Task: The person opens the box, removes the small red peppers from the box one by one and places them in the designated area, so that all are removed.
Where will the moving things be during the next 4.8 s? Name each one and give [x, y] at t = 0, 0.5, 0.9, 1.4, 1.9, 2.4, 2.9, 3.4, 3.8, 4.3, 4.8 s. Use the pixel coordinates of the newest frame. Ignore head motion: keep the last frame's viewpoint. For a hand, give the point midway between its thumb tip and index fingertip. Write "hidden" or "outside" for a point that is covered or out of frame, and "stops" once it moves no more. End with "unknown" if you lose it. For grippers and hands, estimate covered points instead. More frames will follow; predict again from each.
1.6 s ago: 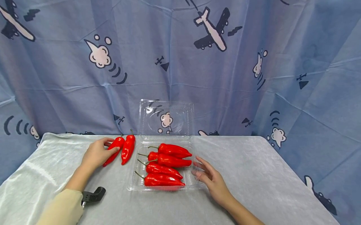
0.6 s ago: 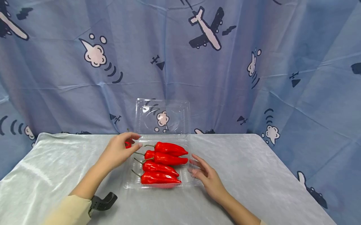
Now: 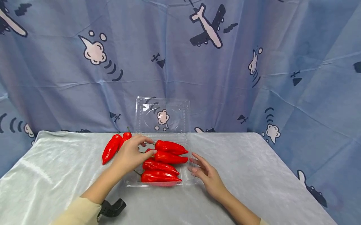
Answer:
small red pepper: [170, 158] [170, 158] [170, 158] [169, 159] [168, 158] [165, 156] [156, 151] [146, 144] [130, 136] [114, 132] [105, 129]
left hand: [161, 147] [167, 156] [166, 156] [167, 155] [167, 153] [167, 150] [162, 142] [152, 134] [136, 123] [121, 117] [111, 114]

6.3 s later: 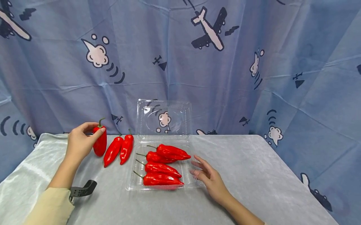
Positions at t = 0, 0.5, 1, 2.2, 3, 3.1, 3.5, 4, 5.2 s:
small red pepper: [100, 141] [98, 141] [98, 147] [101, 152] [100, 153] stops
left hand: [108, 126] [106, 127] [108, 131] [112, 137] [112, 138] [112, 138] [111, 136] [122, 130] [161, 143]

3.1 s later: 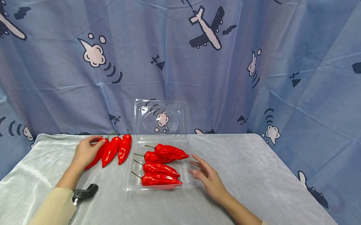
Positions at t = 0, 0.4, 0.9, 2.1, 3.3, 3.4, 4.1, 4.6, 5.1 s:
small red pepper: [171, 152] [171, 152] [171, 152] [171, 152] [172, 152] [172, 152] [172, 153] [170, 154] [164, 154]
left hand: [110, 138] [108, 136] [120, 130] [159, 142] [166, 146] [167, 146] [167, 149] [167, 147] [166, 145]

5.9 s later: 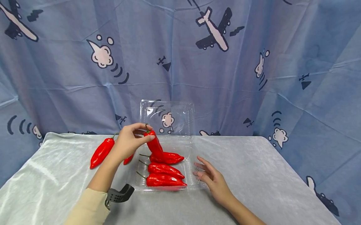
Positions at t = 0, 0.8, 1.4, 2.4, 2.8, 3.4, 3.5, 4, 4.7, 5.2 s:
small red pepper: [155, 145] [138, 138] [111, 137] [83, 140] [85, 144] [85, 143] [85, 143] [88, 146] [93, 148] [92, 147]
left hand: [159, 134] [144, 125] [114, 121] [92, 127] [94, 129] [92, 129] [92, 129] [96, 133] [102, 140] [102, 139]

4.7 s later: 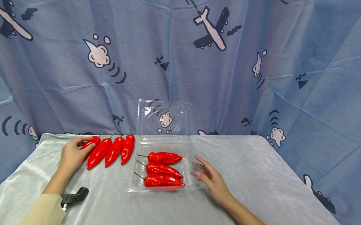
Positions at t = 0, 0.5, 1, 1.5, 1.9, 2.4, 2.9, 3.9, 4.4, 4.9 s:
small red pepper: [164, 170] [164, 170] [164, 170] [164, 170] [164, 170] [164, 170] [164, 171] [166, 169] [162, 165] [152, 163]
left hand: [100, 141] [99, 139] [105, 135] [135, 140] [152, 153] [159, 163] [157, 166] [160, 167] [160, 161] [156, 153]

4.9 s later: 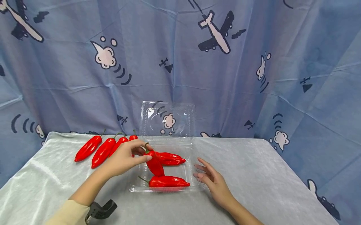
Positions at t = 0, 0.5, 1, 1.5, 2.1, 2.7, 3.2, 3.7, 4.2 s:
small red pepper: [155, 164] [140, 153] [114, 134] [84, 129] [68, 138] [73, 140] [72, 141] [78, 144] [80, 146]
left hand: [159, 154] [145, 140] [116, 122] [90, 119] [75, 125] [81, 128] [79, 131] [87, 138] [89, 141]

